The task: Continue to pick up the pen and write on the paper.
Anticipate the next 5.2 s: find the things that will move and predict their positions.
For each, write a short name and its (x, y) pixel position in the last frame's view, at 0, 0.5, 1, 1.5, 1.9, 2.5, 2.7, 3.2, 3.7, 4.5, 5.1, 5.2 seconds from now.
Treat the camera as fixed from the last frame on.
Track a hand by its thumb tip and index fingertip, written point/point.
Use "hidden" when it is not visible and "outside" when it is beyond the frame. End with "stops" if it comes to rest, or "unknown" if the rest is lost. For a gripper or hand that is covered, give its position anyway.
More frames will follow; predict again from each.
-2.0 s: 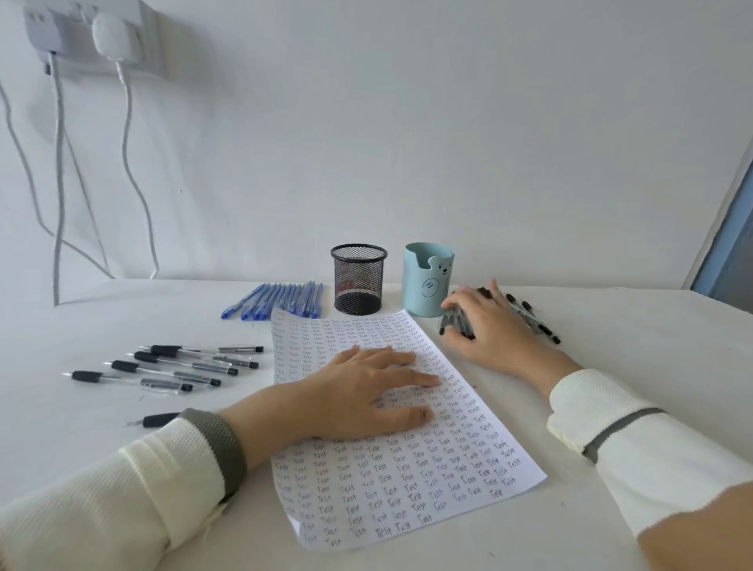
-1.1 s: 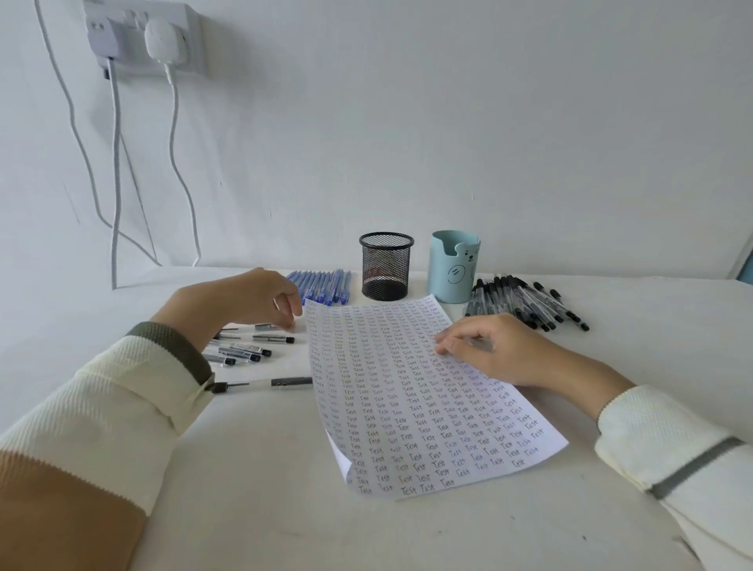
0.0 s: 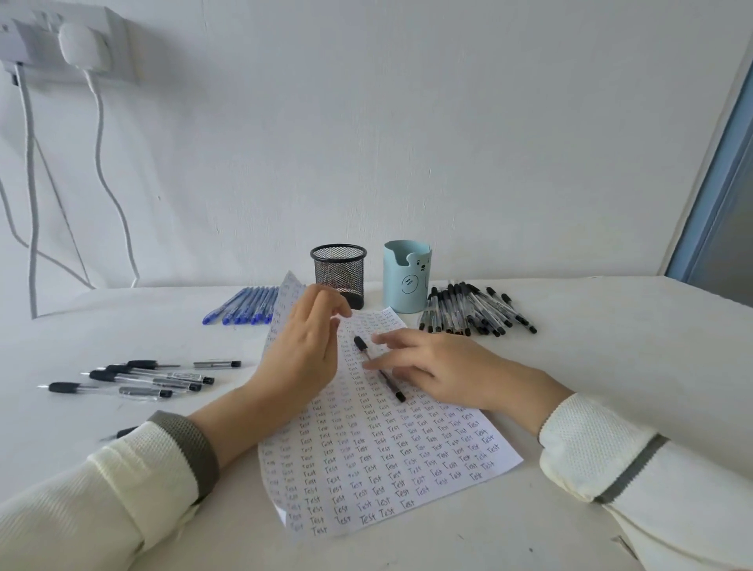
clear pen with black grip: (379, 369) (378, 389) (456, 290) (463, 316) (544, 392) stops
left hand: (328, 321)/(345, 313) (342, 342)/(350, 324) (379, 369)/(369, 342) (391, 388)/(377, 345) stops
right hand: (394, 366)/(360, 361) (386, 371)/(366, 371) (451, 252)/(463, 303) (439, 298)/(397, 319) (437, 415)/(478, 422) (470, 410)/(520, 430) (479, 418)/(525, 429) (482, 424)/(521, 437) (486, 423)/(529, 437) (491, 423)/(530, 438) (494, 419)/(536, 431) (493, 419)/(534, 433)

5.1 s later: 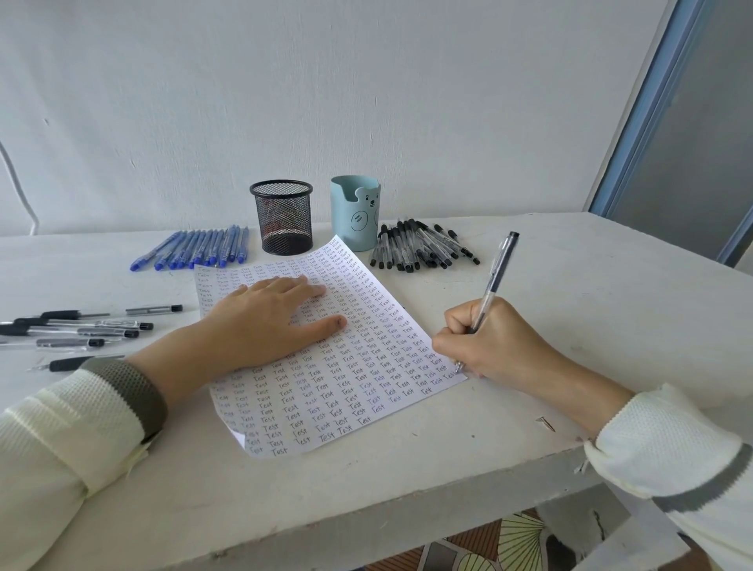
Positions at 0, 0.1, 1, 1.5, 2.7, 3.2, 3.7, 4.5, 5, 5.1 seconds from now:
sheet of paper with writing: (322, 351) (322, 351) (322, 351) (322, 351) (376, 258) (409, 301) (385, 363) (396, 351) stops
clear pen with black grip: (488, 298) (489, 298) (407, 225) (423, 202) hidden hidden hidden hidden hidden hidden
clear pen with black grip: (79, 361) (79, 361) (79, 361) (79, 361) (79, 361) (79, 361) (79, 361) (114, 349) (265, 204) (263, 208)
left hand: (347, 319)/(330, 283) (345, 320)/(330, 283) (344, 319)/(327, 281) (344, 320)/(328, 281) (269, 240)/(274, 242) (236, 246)/(236, 263) (269, 288)/(269, 282) (125, 246)/(134, 254) (206, 279)/(214, 282) (206, 279)/(210, 281)
right hand: (442, 338)/(478, 342) (441, 338)/(477, 344) (393, 204)/(370, 217) (414, 208)/(410, 202) (393, 189)/(406, 196) (305, 366)/(318, 345) (381, 337)/(355, 308) (183, 361)/(186, 346) (261, 141)/(226, 190) (261, 154)/(236, 192)

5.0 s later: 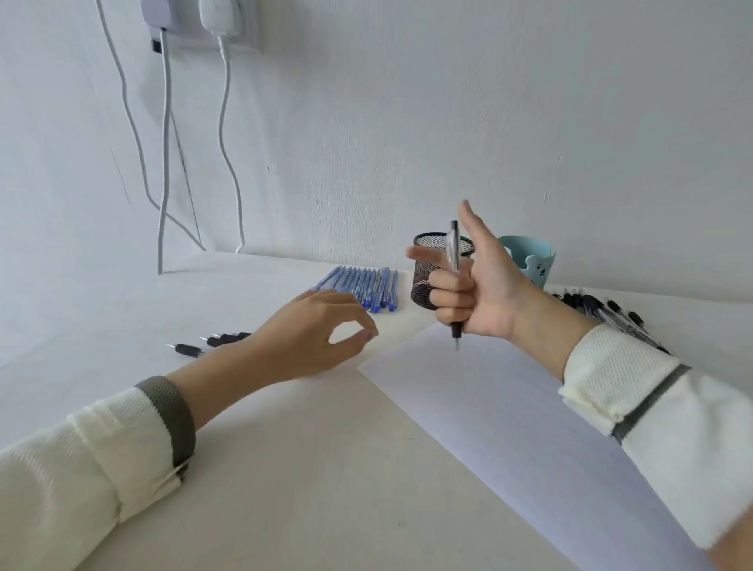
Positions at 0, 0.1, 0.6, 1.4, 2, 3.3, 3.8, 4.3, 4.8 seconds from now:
clear pen with black grip: (455, 283) (451, 285) (419, 290) (405, 305) (400, 312) (402, 309) (404, 308) (408, 304) (405, 295)
left hand: (370, 334)/(373, 335) (372, 335)/(369, 332) (354, 331)/(355, 334) (356, 346)/(364, 332) (356, 344)/(363, 332) (356, 345)/(366, 332) (356, 344)/(365, 331) (354, 334)/(365, 335) (344, 324)/(344, 329)
right hand: (451, 208)/(407, 253) (445, 219)/(416, 256) (409, 262)/(372, 282) (359, 327)/(389, 335) (350, 337)/(377, 345) (357, 335)/(385, 342) (359, 334)/(386, 343) (387, 272)/(369, 297) (391, 271)/(372, 276)

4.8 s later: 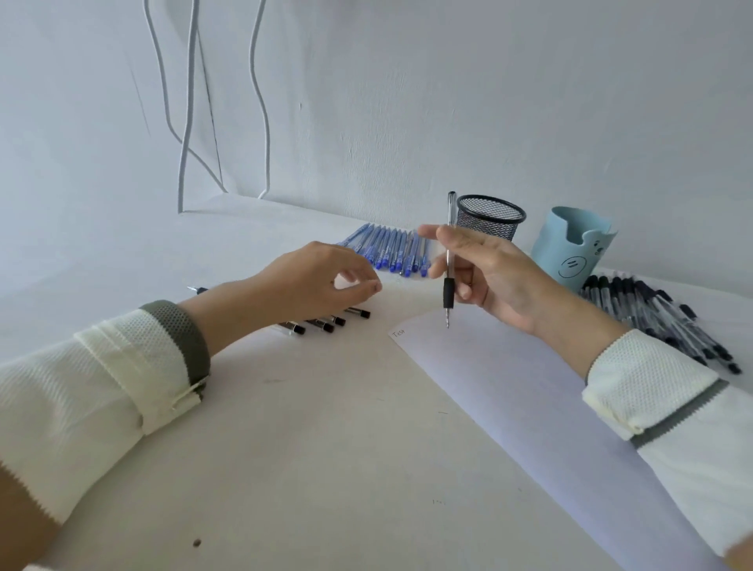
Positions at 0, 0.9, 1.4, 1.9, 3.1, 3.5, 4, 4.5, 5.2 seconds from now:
clear pen with black grip: (449, 259) (643, 273) hidden hidden hidden hidden hidden hidden hidden
clear pen with black grip: (347, 310) (397, 313) (441, 350) (430, 335) (469, 264) (461, 274) (458, 278) stops
left hand: (376, 285)/(375, 290) (428, 324)/(437, 320) (434, 326)/(463, 322) (379, 294)/(382, 286) (392, 309)/(386, 295) (399, 317)/(386, 297) (393, 318)/(387, 283) stops
right hand: (439, 230)/(415, 234) (638, 287)/(624, 284) (558, 281)/(543, 283) (435, 317)/(421, 313) (435, 246)/(400, 267) (391, 293)/(422, 319) (391, 293)/(431, 308) (390, 303)/(418, 318) (396, 308)/(425, 319)

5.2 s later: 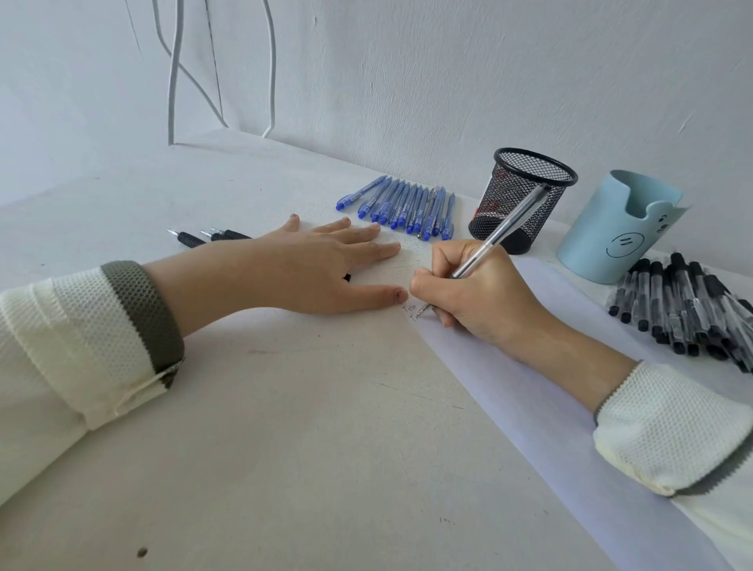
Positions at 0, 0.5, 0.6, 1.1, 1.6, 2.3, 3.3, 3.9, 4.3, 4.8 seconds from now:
clear pen with black grip: (485, 250) (484, 247) (486, 248) (501, 244) (480, 222) (637, 173) hidden hidden hidden hidden
clear pen with black grip: (195, 243) (195, 243) (195, 243) (195, 243) (195, 243) (195, 243) (195, 243) (195, 243) (292, 242) (374, 201)
left hand: (404, 293)/(400, 244) (401, 292)/(400, 244) (402, 292)/(399, 243) (402, 294)/(399, 243) (402, 294)/(401, 245) (408, 293)/(403, 244) (418, 277)/(404, 249) (320, 122)/(329, 165) (315, 116)/(326, 158) (325, 133)/(335, 169)
right hand: (410, 276)/(445, 293) (413, 278)/(449, 291) (413, 274)/(450, 289) (425, 260)/(449, 279) (466, 186)/(428, 206) (645, 128)/(628, 142) (618, 260)/(614, 275) (268, 296)/(251, 255) (351, 258)/(326, 237) (403, 219)/(403, 202)

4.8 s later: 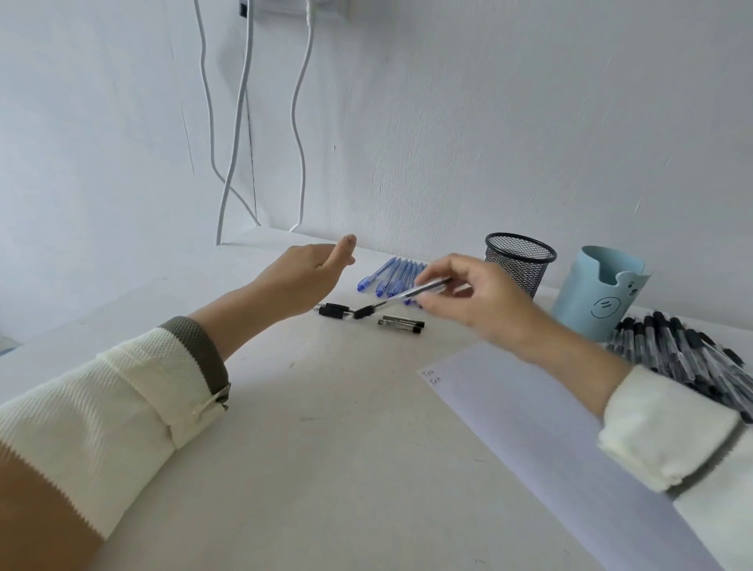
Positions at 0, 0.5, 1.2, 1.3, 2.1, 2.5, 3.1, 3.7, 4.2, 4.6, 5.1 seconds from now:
clear pen with black grip: (400, 295) (525, 309) (488, 302) (488, 305) (490, 330) (492, 329) (493, 326) (505, 324) (488, 319) (505, 291) (659, 285)
left hand: (351, 237)/(357, 260) (431, 372)/(440, 335) (431, 363)/(424, 312) (431, 364)/(423, 310) (429, 361)/(426, 310) stops
right hand: (418, 300)/(417, 287) (527, 230)/(463, 263) (483, 268)/(429, 299) (477, 267)/(428, 308) (427, 351)/(461, 373) (429, 351)/(467, 372) (432, 352)/(468, 370) (444, 333)/(462, 357) (471, 286)/(446, 297) (501, 271)/(479, 272) (630, 302)/(613, 299)

